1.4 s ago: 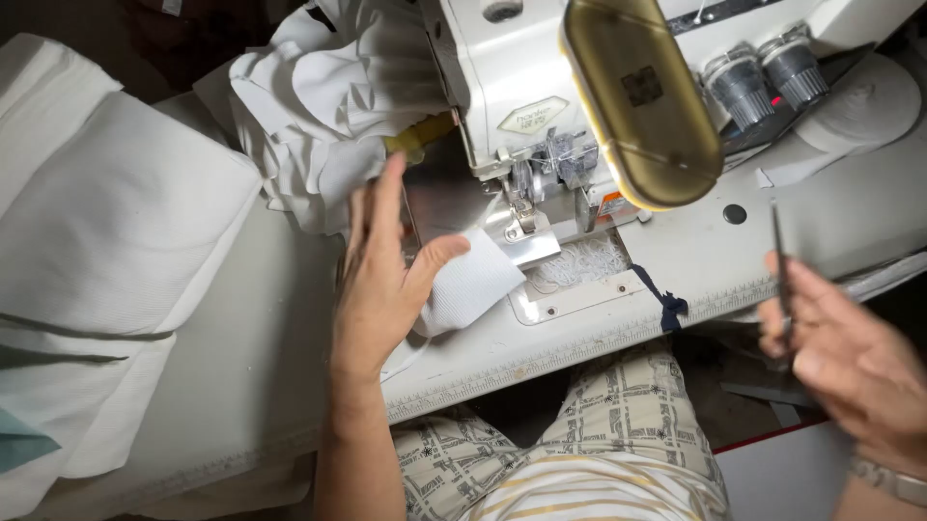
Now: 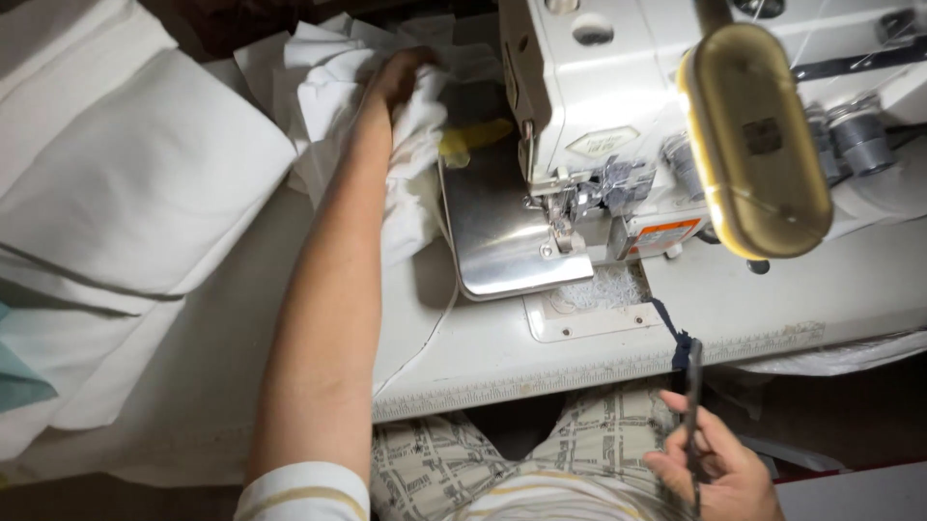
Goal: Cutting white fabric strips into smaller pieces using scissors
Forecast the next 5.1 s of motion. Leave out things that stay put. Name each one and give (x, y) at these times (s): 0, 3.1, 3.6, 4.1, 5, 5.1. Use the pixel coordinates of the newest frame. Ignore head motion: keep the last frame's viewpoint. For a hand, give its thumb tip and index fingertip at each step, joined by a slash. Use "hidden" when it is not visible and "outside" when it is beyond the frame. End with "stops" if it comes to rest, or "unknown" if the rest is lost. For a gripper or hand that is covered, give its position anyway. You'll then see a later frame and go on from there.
dark metal scissors: (694, 420) (616, 482) (651, 487) (708, 374) (803, 379) (798, 402)
white ribbed fabric strip: hidden hidden hidden hidden (440, 367) (537, 438)
right hand: (651, 469)/(667, 399) (601, 480)/(636, 465) (631, 477)/(672, 463) (683, 377)/(721, 370) (760, 397)/(752, 374) (756, 439)/(740, 397)

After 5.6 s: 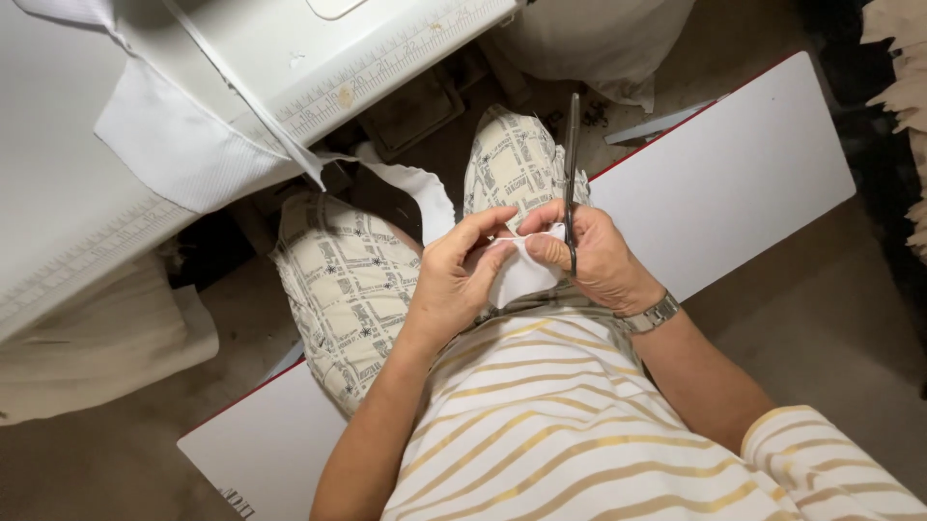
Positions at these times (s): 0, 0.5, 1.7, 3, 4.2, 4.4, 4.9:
dark metal scissors: (569, 195) (670, 179) (692, 156) (637, 170) (559, 221) (713, 189) (748, 176)
white ribbed fabric strip: (507, 278) (518, 247) (550, 189) (528, 208) stops
white ribbed fabric strip: (181, 145) (181, 145) (347, 226) (391, 243) (470, 281) (565, 280) (594, 284)
white ribbed fabric strip: (65, 9) hidden (172, 155) (176, 154) (158, 187) (273, 268) (324, 271)
white ribbed fabric strip: hidden hidden (86, 17) (75, 20) (70, 28) (134, 129) (186, 131)
left hand: (515, 246)/(515, 209) (504, 268)/(504, 262) (437, 247)/(438, 241) (416, 223)/(412, 214) (421, 295)/(430, 302) (418, 339)/(428, 340) (428, 302)/(433, 307)
right hand: (528, 244)/(531, 230) (599, 211)/(609, 198) (653, 174)/(661, 165) (597, 216)/(632, 167) (519, 240)/(526, 228) (657, 230)/(655, 220) (686, 233)/(684, 212)

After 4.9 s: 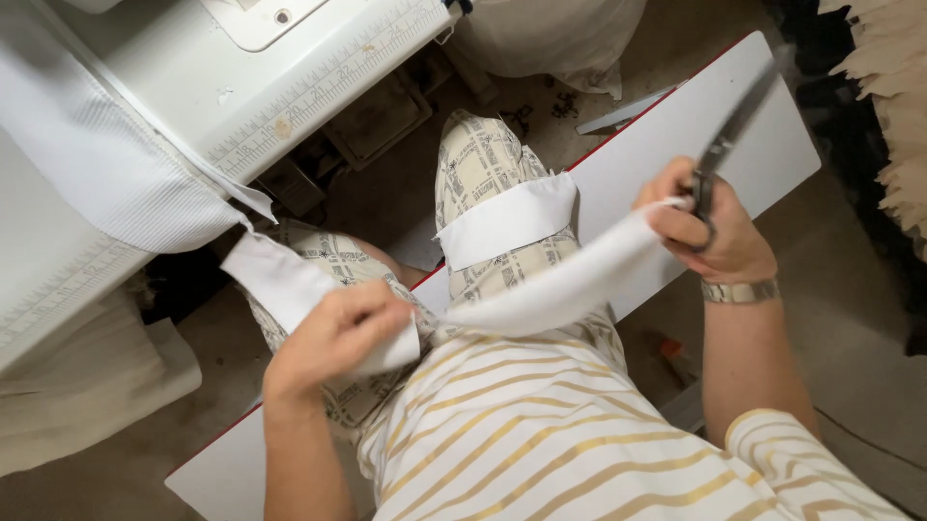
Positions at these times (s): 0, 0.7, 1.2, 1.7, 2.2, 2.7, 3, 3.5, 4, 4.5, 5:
dark metal scissors: (713, 159) (622, 132) (654, 144) (603, 137) (452, 262) (431, 228) (522, 215) (681, 136) (618, 129) (476, 256) (449, 210)
white ribbed fabric strip: (565, 285) (522, 212) (520, 237) (495, 214) (487, 210) (487, 210) (487, 210) (487, 210) hidden hidden hidden
white ribbed fabric strip: (297, 289) (291, 257) (307, 256) (307, 245) (305, 241) (307, 252) (427, 289) (541, 228) (511, 207) (504, 201) (504, 201)
white ribbed fabric strip: (123, 166) (112, 154) (112, 154) (112, 154) (112, 154) (112, 154) (112, 154) (196, 217) (319, 268) (313, 273) (320, 262)
white ribbed fabric strip: hidden hidden hidden hidden hidden hidden hidden (62, 61) (89, 111) stops
left hand: (405, 312)/(412, 316) (405, 250)/(406, 252) (400, 266)/(397, 274) (404, 237)/(411, 233) (403, 232)/(407, 227) (420, 250)/(414, 228) (426, 288)/(433, 288) (420, 284)/(427, 283) (415, 235)/(411, 233) (411, 224)/(413, 230) (439, 249)/(440, 239)
right hand: (657, 221)/(653, 200) (586, 168)/(601, 157) (609, 172)/(615, 163) (573, 180)/(595, 151) (463, 225)/(447, 278) (419, 274)/(430, 249) (482, 239)/(492, 229) (638, 164)/(650, 157) (592, 167)/(603, 157) (501, 235)/(465, 264) (439, 267)/(443, 235)

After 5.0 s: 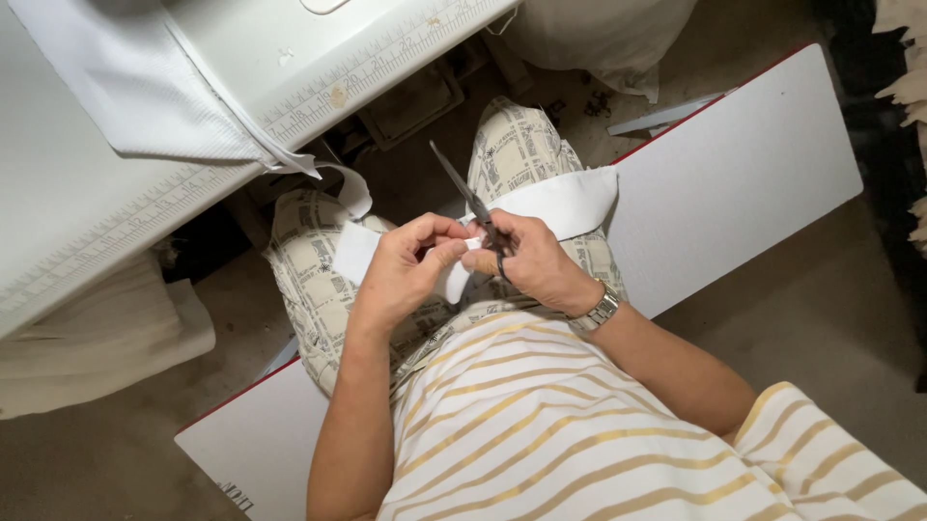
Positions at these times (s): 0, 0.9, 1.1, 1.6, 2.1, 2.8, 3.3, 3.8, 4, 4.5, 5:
dark metal scissors: (479, 213) (744, 165) (684, 142) (656, 145) (497, 263) (479, 209) (527, 219) (605, 206) (719, 184) (720, 163) (661, 126)
white ribbed fabric strip: (359, 253) (578, 260) (557, 213) (535, 210) (547, 198) (547, 198) (547, 198) (547, 198) (547, 198) (547, 198) hidden
white ribbed fabric strip: (145, 87) (196, 116) (369, 202) (381, 198) (377, 181) (381, 193) (382, 212) (467, 268) (539, 275) (573, 249) (538, 201)
white ribbed fabric strip: hidden hidden (176, 107) (185, 106) (185, 106) (185, 106) (185, 106) (201, 119) (293, 212) (348, 224) (341, 199)
white ribbed fabric strip: hidden hidden hidden hidden hidden hidden hidden hidden (87, 83) (144, 109) (148, 105)
left hand: (467, 250)/(468, 240) (445, 302)/(451, 310) (449, 238)/(453, 243) (449, 223)/(452, 222) (435, 230)/(437, 220) (458, 247)/(454, 230) (489, 262)/(488, 246) (461, 267)/(471, 269) (427, 321)/(437, 328) (437, 280)/(444, 291) (440, 219)/(445, 214)
right hand: (465, 268)/(471, 237) (671, 190)/(679, 188) (642, 162)/(655, 157) (617, 175)/(647, 153) (517, 241)/(499, 281) (465, 256)/(474, 240) (506, 251)/(506, 233) (559, 223)/(569, 213) (660, 226)/(665, 218) (675, 192)/(673, 181) (623, 159)/(633, 150)

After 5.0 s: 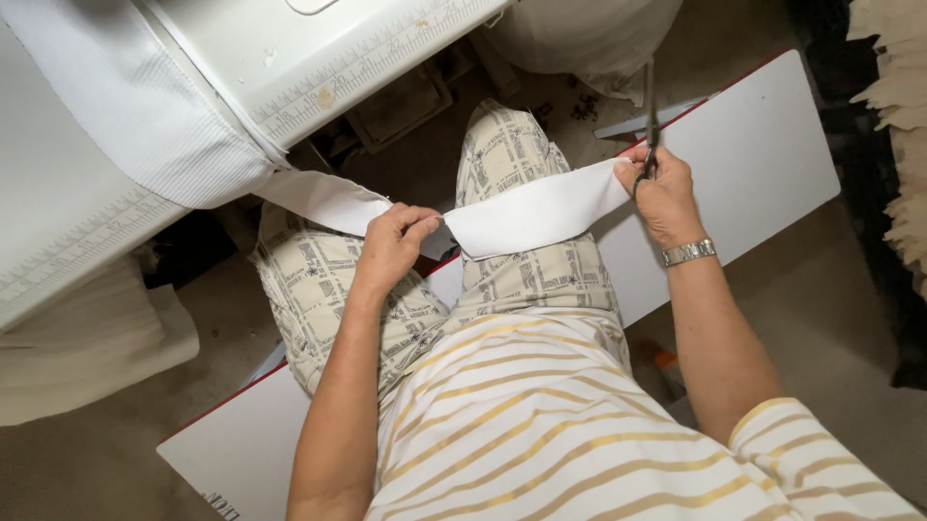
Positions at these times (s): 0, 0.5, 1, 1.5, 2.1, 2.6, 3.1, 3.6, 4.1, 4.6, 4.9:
dark metal scissors: (652, 133) (510, 266) (465, 217) (502, 218) (537, 218) (541, 213) (710, 164) (685, 140) (644, 156) (467, 246) (468, 208)
white ribbed fabric strip: (333, 203) (334, 199) (362, 198) (356, 200) (413, 208) (409, 222) (567, 245) (560, 225) (532, 216) (521, 217) (521, 217)
white ribbed fabric strip: (152, 116) (152, 116) (152, 116) (152, 116) (152, 116) (152, 116) (301, 254) (327, 269) (339, 266) stops
white ribbed fabric strip: hidden hidden hidden hidden hidden hidden (122, 205) (96, 211) (76, 197) stops
left hand: (434, 223)/(439, 219) (425, 225)/(427, 224) (451, 250)/(448, 243) (463, 274)/(457, 249) (493, 271)/(490, 250) (489, 266)/(492, 271) (429, 300)/(437, 308) (444, 246)/(448, 256) (436, 224)/(437, 218) (423, 221)/(425, 216) (444, 231)/(444, 227)
right hand: (615, 165)/(625, 157) (536, 247)/(502, 270) (449, 266)/(458, 232) (487, 260)/(489, 250) (516, 259)/(510, 248) (509, 256)/(511, 237) (660, 203)/(663, 191) (649, 177)/(654, 169) (607, 194)/(639, 159) (474, 246)/(478, 266) (452, 265)/(455, 229)

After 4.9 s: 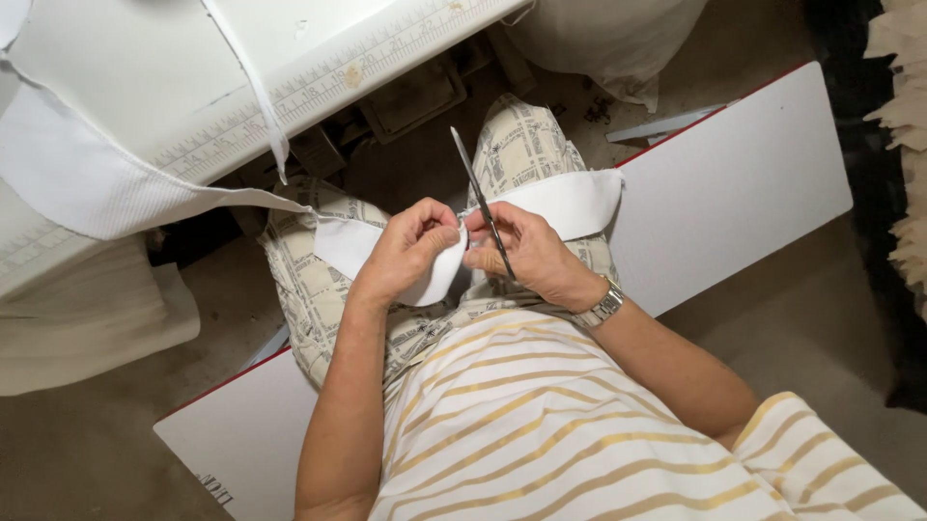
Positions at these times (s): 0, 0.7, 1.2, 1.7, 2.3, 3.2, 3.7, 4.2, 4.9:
dark metal scissors: (484, 207) (589, 208) (673, 143) (664, 153) (502, 262) (555, 202) (723, 180) (727, 178) (708, 164)
white ribbed fabric strip: (362, 249) (491, 267) (558, 218) (557, 211) stops
white ribbed fabric strip: (94, 174) (123, 103) (320, 232) (339, 236) (332, 228) (460, 272) (564, 266) (588, 248) (565, 246)
white ribbed fabric strip: hidden hidden (136, 91) (155, 97) (155, 97) (155, 97) (232, 143) (285, 198) (358, 209)
white ribbed fabric strip: hidden hidden hidden hidden hidden hidden hidden (147, 61) (194, 106)
left hand: (458, 230)/(458, 225) (454, 266)/(458, 276) (453, 234)/(455, 238) (465, 216)/(466, 212) (443, 213)/(442, 211) (462, 252)/(461, 256) (435, 305)/(449, 308) (433, 296)/(443, 287) (434, 251)/(439, 254)
right hand: (466, 262)/(470, 227) (568, 246)/(570, 232) (632, 172)/(645, 165) (632, 183)/(642, 180) (525, 236)/(487, 268) (525, 248)/(525, 232) (671, 234)/(668, 228) (678, 224)/(673, 209) (662, 195)/(662, 186)

